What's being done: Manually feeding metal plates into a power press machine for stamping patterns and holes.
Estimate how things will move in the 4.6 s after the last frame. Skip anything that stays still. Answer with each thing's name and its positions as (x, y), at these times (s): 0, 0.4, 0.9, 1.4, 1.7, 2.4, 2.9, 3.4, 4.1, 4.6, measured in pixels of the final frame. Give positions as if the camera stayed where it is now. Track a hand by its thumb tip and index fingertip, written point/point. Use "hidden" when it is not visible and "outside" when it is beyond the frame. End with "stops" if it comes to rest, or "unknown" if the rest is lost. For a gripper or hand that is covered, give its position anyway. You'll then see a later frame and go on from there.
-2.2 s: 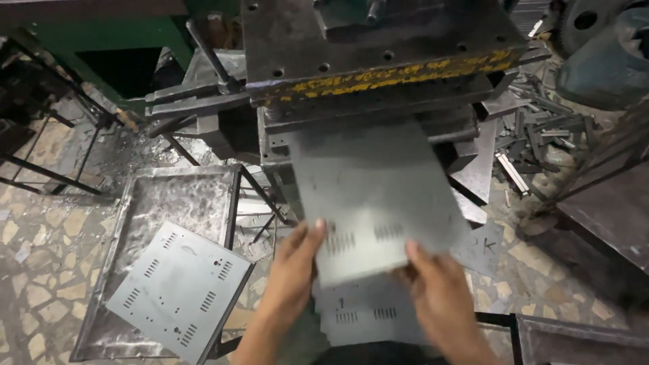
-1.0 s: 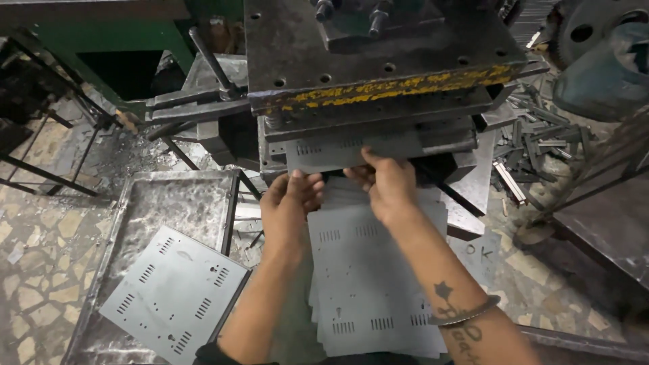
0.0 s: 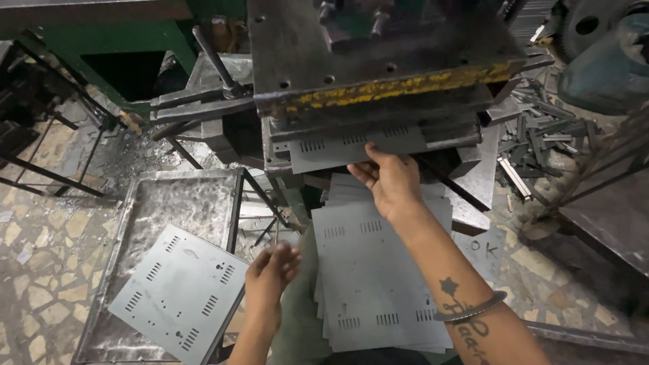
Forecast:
gray slotted metal plate: (357, 145) (360, 149) (405, 246) (373, 269) stops
gray slotted metal plate: (180, 291) (180, 291) (180, 291) (166, 299) (129, 320) (68, 360) (97, 352) (107, 335) outside (270, 267)
left hand: (277, 249)/(289, 248) (262, 268)/(274, 265) (196, 301)/(161, 309) (165, 352)/outside (150, 360)/outside (120, 328)/(86, 337) outside outside outside (212, 301)/(222, 290)
right hand: (371, 146)/(369, 151) (374, 147)/(370, 150) (432, 319)/(432, 292) (420, 344)/(416, 335) (419, 303)/(404, 311) unknown

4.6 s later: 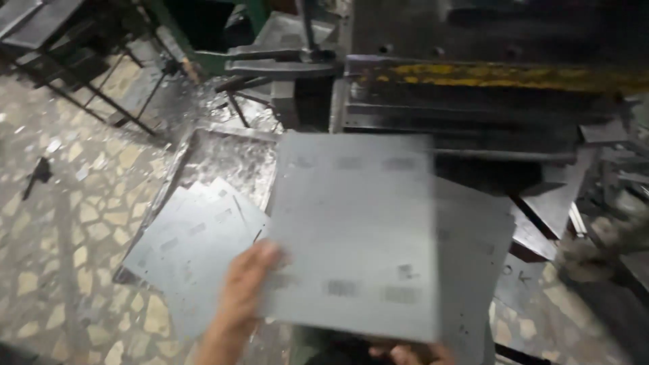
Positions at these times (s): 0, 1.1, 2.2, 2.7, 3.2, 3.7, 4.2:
gray slotted metal plate: (350, 235) (515, 137) (484, 138) (499, 144) (446, 269) (505, 289) (505, 289)
gray slotted metal plate: (203, 259) (203, 259) (223, 253) (231, 245) (237, 239) (492, 188) (485, 131)
left hand: (268, 253)/(274, 244) (424, 151)/(427, 152) (214, 255)/(189, 251) unknown
right hand: (400, 350)/(406, 311) (503, 151)/(502, 159) (471, 149)/(467, 157) (476, 165)/(469, 166) (450, 355)/(436, 356) (497, 254)/(474, 248) (484, 142)/(486, 152)

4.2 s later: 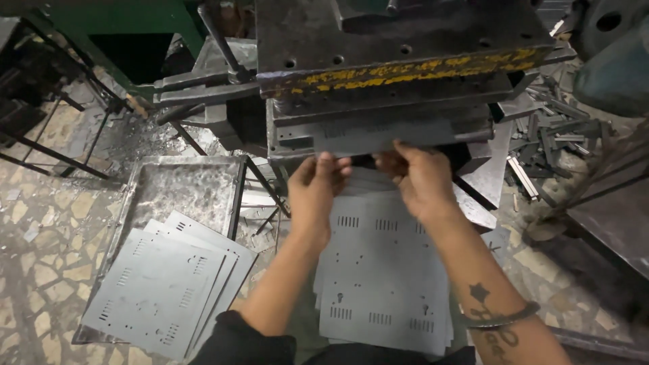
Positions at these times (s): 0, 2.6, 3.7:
gray slotted metal plate: (383, 132) (382, 262) (382, 270)
gray slotted metal plate: (155, 292) (208, 278) (382, 130)
left hand: (323, 153)/(329, 157) (200, 350)/(198, 327) (326, 151)/(336, 155)
right hand: (397, 139)/(402, 147) (409, 325)/(391, 323) (410, 132)/(413, 138)

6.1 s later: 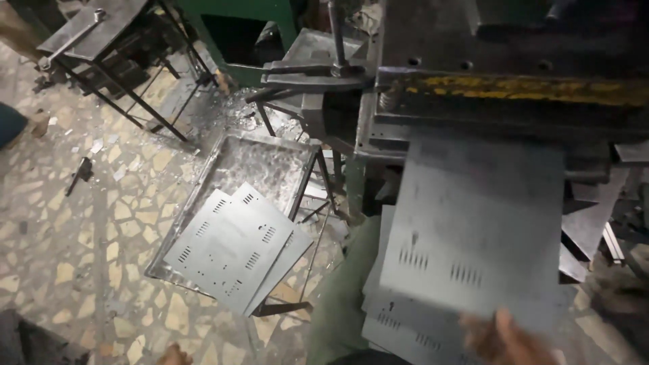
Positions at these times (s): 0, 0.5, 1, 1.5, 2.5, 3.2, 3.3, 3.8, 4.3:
gray slotted metal plate: (475, 228) (453, 282) (451, 287) stops
gray slotted metal plate: (225, 249) (225, 249) (208, 273) (228, 250) (291, 240) (473, 152) (470, 146) (518, 152) (461, 148)
left hand: (194, 323)/(185, 331) (308, 211)/(281, 196) (174, 314)/(179, 321) (192, 249)/(163, 246) (212, 276)/(226, 275) (413, 160)/(417, 164) (409, 156)/(414, 161) (452, 157)/(461, 166) (397, 155)/(401, 158)
right hand: (508, 318)/(497, 292) (504, 307)/(478, 311) (486, 316)/(462, 321) (477, 314)/(454, 319) (415, 337)/(404, 324) (500, 161)/(498, 169) (492, 153)/(493, 164) (546, 154)/(541, 166) (484, 153)/(492, 168)

